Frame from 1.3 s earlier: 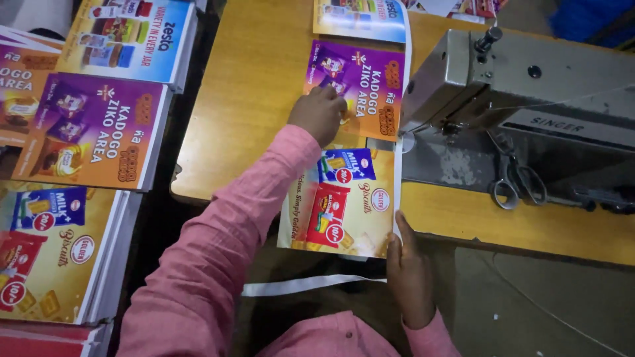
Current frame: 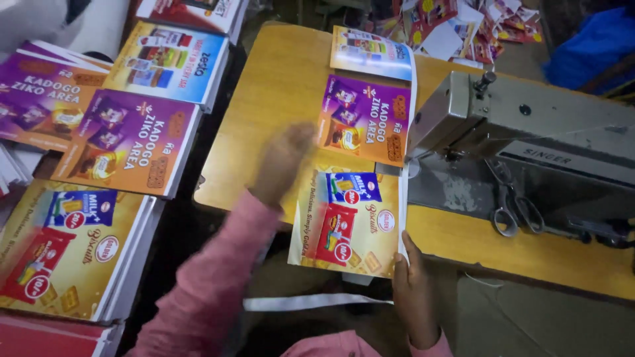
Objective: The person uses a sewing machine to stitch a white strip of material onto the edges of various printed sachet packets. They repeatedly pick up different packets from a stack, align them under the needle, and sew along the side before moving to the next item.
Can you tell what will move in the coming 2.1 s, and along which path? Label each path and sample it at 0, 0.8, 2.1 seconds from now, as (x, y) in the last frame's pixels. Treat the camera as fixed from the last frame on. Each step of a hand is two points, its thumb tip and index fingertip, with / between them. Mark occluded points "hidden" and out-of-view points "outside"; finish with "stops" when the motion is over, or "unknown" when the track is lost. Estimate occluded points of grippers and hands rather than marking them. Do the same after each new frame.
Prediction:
left hand: (314, 141)/(318, 132) (391, 224)/(390, 210) (395, 224)/(406, 209)

